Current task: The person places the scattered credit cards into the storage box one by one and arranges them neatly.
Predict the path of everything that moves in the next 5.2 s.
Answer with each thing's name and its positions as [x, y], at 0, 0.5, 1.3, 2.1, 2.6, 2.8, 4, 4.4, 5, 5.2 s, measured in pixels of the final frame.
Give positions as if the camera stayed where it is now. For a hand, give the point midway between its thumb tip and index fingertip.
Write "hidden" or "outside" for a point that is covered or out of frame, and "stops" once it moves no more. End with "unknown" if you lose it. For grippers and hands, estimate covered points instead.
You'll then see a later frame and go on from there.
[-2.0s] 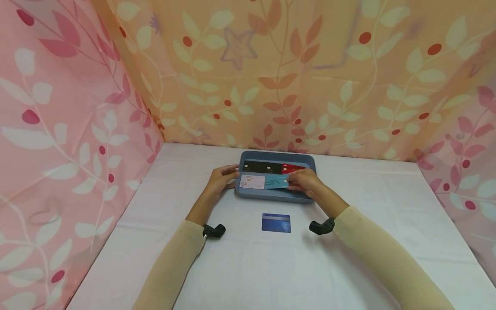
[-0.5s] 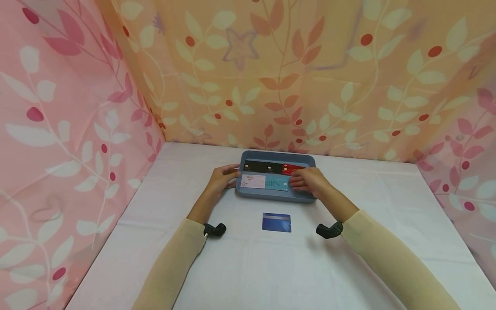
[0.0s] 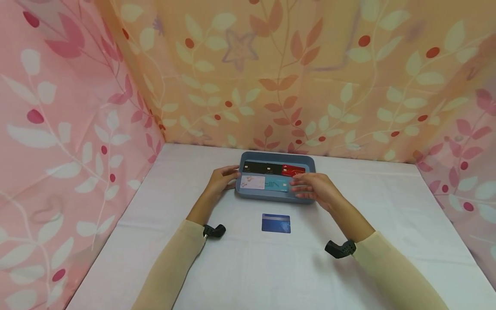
right hand: [295, 177] [295, 190] [285, 217] [282, 222] [282, 227] [282, 226] [282, 227] [283, 224] [281, 220] [281, 217]

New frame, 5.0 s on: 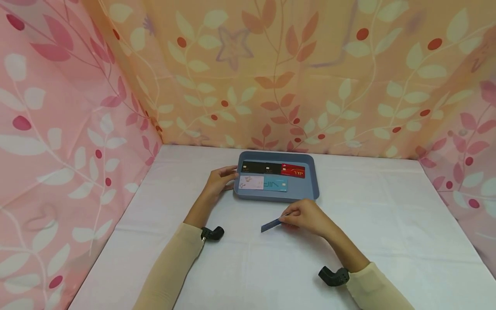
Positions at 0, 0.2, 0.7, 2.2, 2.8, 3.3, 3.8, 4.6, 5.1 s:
dark blue VIP card: [274, 224] [276, 222] [281, 221] [304, 185] [299, 180] [298, 182] [297, 183] stops
right hand: [280, 222] [280, 219] [287, 210] [312, 182] [307, 176] stops

